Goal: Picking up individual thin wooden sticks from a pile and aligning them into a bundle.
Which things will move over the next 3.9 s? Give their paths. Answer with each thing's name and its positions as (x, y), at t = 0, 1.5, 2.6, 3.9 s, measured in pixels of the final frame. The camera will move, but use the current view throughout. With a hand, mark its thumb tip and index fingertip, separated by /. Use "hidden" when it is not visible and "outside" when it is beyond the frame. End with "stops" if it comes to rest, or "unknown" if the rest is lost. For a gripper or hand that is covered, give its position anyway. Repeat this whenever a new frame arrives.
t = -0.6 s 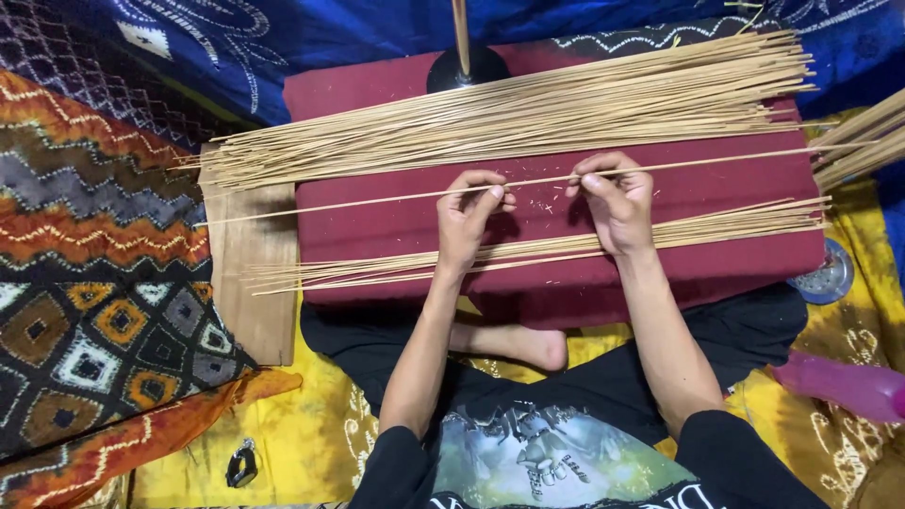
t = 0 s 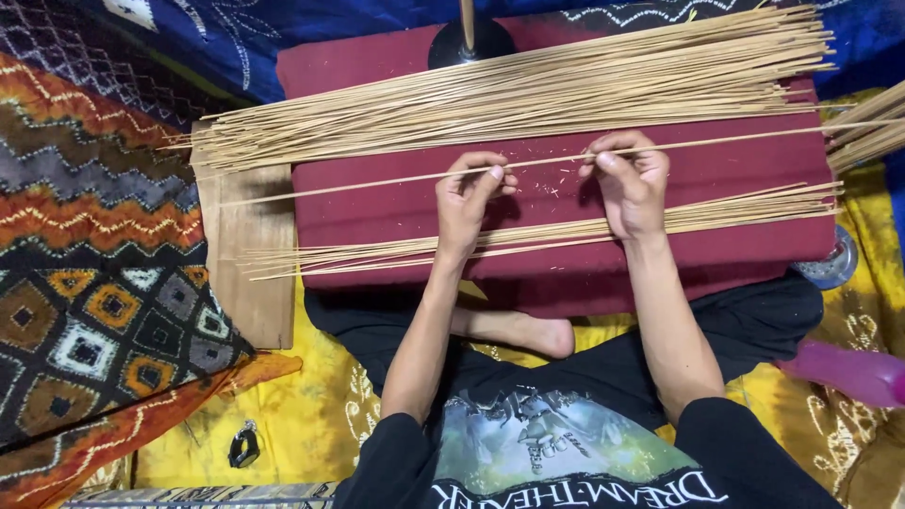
long thin wooden stick: (559, 160) (611, 156) (610, 154) (648, 144)
left hand: (500, 167)/(503, 159) (493, 168)/(496, 162) (496, 172)/(497, 158) (314, 183)/(319, 169)
right hand: (601, 155)/(600, 147) (614, 155)/(612, 148) (621, 154)/(624, 146) (634, 146)/(636, 138)

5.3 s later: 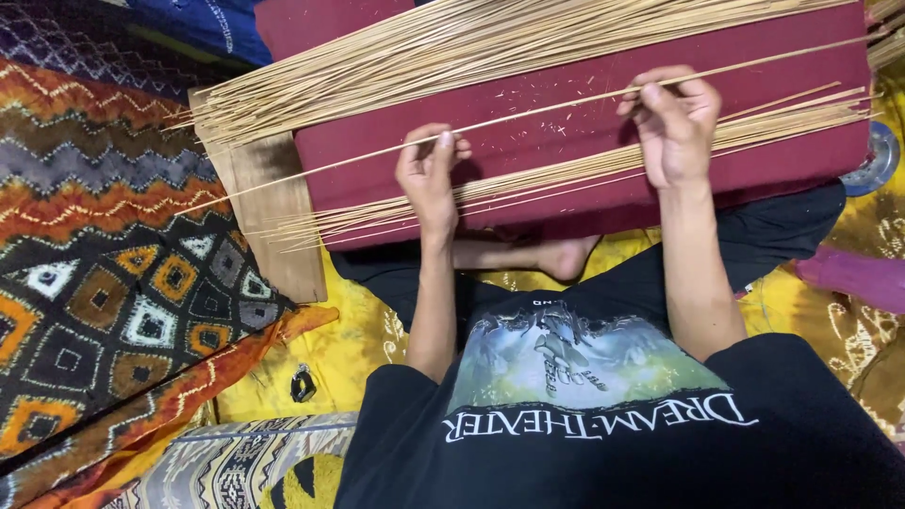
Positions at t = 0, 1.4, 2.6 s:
long thin wooden stick: (526, 115) (511, 125) (502, 132)
left hand: (449, 137)/(447, 125) (537, 136)/(530, 115) (526, 131)/(531, 123)
right hand: (644, 91)/(646, 78) (570, 117)/(570, 107) (556, 130)/(556, 114)

